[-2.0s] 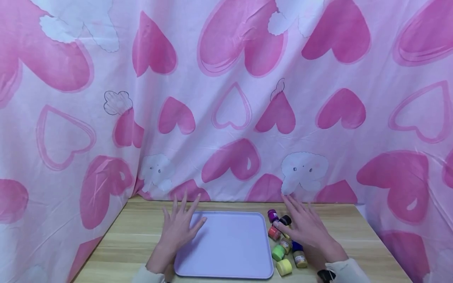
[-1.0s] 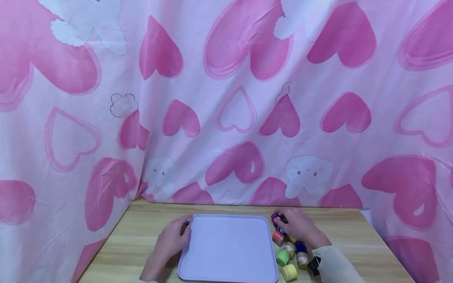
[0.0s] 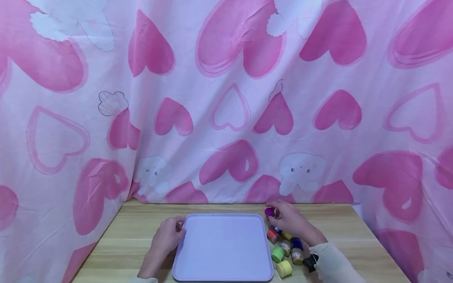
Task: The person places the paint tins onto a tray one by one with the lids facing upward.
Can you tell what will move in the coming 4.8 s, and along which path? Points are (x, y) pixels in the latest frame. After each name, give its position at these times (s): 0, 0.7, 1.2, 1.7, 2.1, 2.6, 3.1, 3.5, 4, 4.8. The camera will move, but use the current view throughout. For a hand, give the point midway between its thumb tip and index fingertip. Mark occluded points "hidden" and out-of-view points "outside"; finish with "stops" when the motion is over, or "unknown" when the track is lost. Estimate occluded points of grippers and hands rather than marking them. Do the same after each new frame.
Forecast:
magenta-lidded paint tin: (270, 213) (259, 217) stops
right hand: (268, 215) (257, 220) (256, 221) (256, 217) (269, 211) (282, 216) (285, 224) (282, 221) stops

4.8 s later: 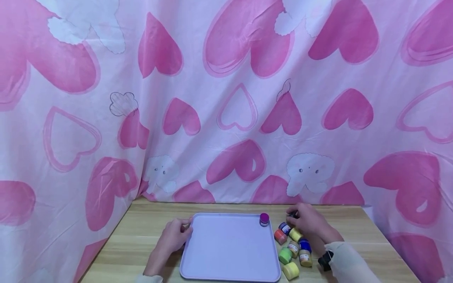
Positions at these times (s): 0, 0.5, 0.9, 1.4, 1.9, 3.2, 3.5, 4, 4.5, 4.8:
black-lidded paint tin: (294, 215) (287, 214) (279, 211) (267, 211) (258, 213) (255, 219) stops
right hand: (288, 219) (286, 215) (278, 213) (268, 212) (257, 215) (259, 216) (268, 213) (278, 223) (281, 230) (281, 230)

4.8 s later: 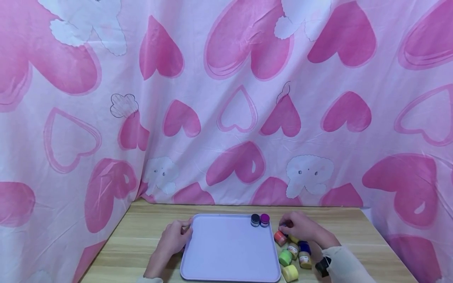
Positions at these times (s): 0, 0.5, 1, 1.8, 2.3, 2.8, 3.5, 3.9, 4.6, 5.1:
indigo-lidded paint tin: (285, 226) (286, 223) (282, 222) (273, 218) (267, 216) (257, 213) (248, 214) (247, 216) stops
right hand: (280, 231) (281, 228) (280, 223) (271, 220) (265, 218) (256, 215) (246, 217) (245, 219) (244, 221) (246, 217)

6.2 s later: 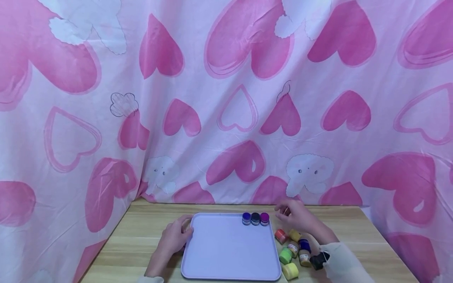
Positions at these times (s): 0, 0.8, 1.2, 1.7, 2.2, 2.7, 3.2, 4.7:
yellow-lidded paint tin: (294, 235) (294, 235) (293, 233) (293, 232) (290, 230) (285, 225) (274, 222) (249, 216)
right hand: (277, 216) (289, 235) (289, 238) (289, 234) (288, 229) (284, 223) (273, 221) (247, 219)

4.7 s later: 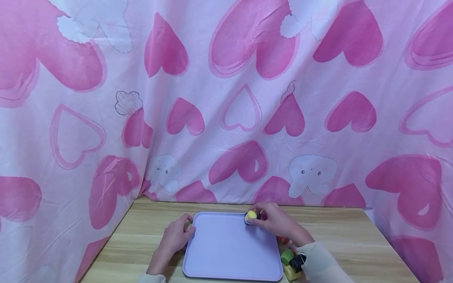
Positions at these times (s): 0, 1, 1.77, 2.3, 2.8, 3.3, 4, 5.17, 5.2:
yellow-lidded paint tin: (251, 216) (241, 215) stops
right hand: (250, 219) (239, 218) (238, 220) (238, 219) (243, 215) (257, 214) (276, 219) (283, 240) (283, 240)

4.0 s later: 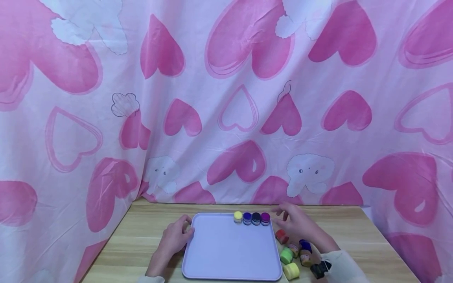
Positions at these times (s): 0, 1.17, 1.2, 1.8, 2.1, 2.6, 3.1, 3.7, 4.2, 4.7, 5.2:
orange-lidded paint tin: (282, 236) (282, 235) (282, 235) (283, 234) (284, 234) (280, 230) (270, 227) stops
right hand: (274, 219) (281, 240) (281, 240) (284, 238) (286, 238) (281, 231) (269, 228) (265, 230) (264, 231) (267, 231) (278, 227)

